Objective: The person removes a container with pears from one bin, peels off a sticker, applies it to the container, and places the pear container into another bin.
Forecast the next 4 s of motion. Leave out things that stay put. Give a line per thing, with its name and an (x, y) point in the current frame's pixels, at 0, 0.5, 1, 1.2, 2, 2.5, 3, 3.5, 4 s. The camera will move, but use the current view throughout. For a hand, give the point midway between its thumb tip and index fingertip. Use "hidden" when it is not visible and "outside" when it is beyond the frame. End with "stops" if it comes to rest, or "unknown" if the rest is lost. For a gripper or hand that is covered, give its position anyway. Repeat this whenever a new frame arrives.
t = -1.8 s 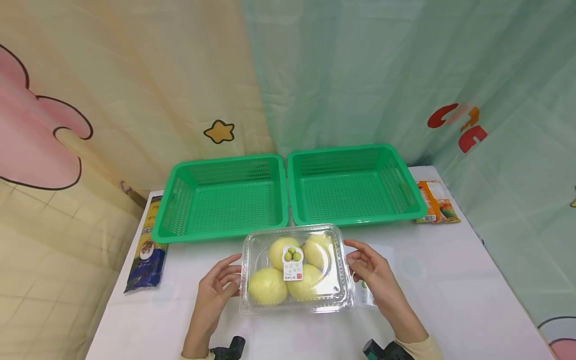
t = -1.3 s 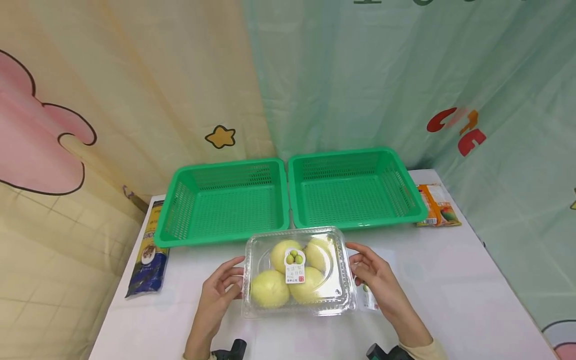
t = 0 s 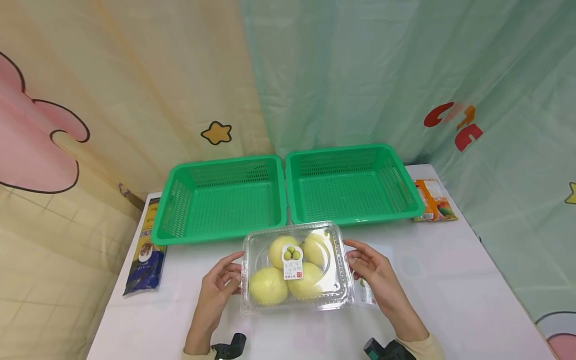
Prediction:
clear plastic container of pears: (295, 268) (296, 267) (296, 268) (295, 268) (302, 259) (304, 258) (306, 257) (307, 255) (308, 251)
left hand: (239, 268) (239, 268) (239, 267) (239, 266) (241, 258) (246, 254) (248, 254) (248, 251) (248, 249)
right hand: (346, 251) (347, 250) (346, 251) (346, 250) (352, 243) (355, 241) (358, 240) (360, 238) (361, 234)

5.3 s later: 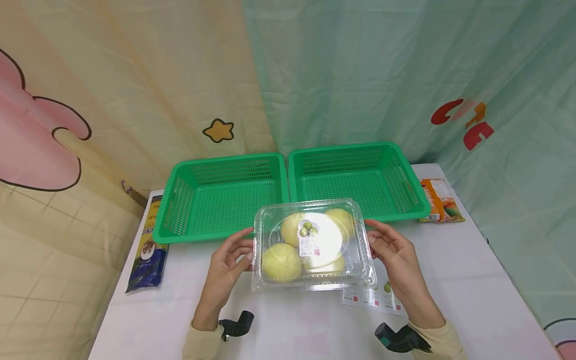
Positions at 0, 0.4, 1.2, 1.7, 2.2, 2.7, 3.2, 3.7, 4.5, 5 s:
clear plastic container of pears: (311, 244) (313, 243) (315, 239) (317, 239) (318, 236) (320, 232) (321, 230) (324, 228) (327, 224) (328, 223)
left hand: (251, 243) (253, 242) (254, 239) (256, 237) (258, 234) (261, 231) (263, 227) (266, 227) (270, 222) (271, 221)
right hand: (367, 230) (368, 228) (368, 223) (369, 224) (371, 221) (372, 216) (373, 210) (375, 210) (377, 208) (379, 207)

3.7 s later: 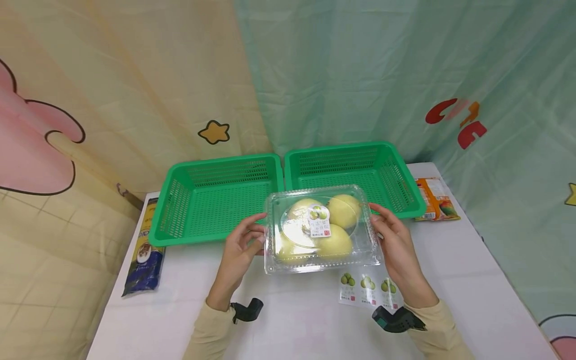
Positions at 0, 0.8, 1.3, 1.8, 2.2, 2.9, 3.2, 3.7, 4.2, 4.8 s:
clear plastic container of pears: (320, 228) (324, 224) (325, 223) (325, 220) (326, 218) (333, 205) (335, 202) (337, 194) (339, 187) (338, 187)
left hand: (262, 227) (266, 223) (268, 222) (269, 216) (270, 216) (283, 211) (286, 208) (292, 197) (296, 186) (301, 187)
right hand: (370, 209) (373, 207) (374, 207) (375, 204) (375, 203) (379, 190) (379, 188) (380, 179) (379, 170) (376, 170)

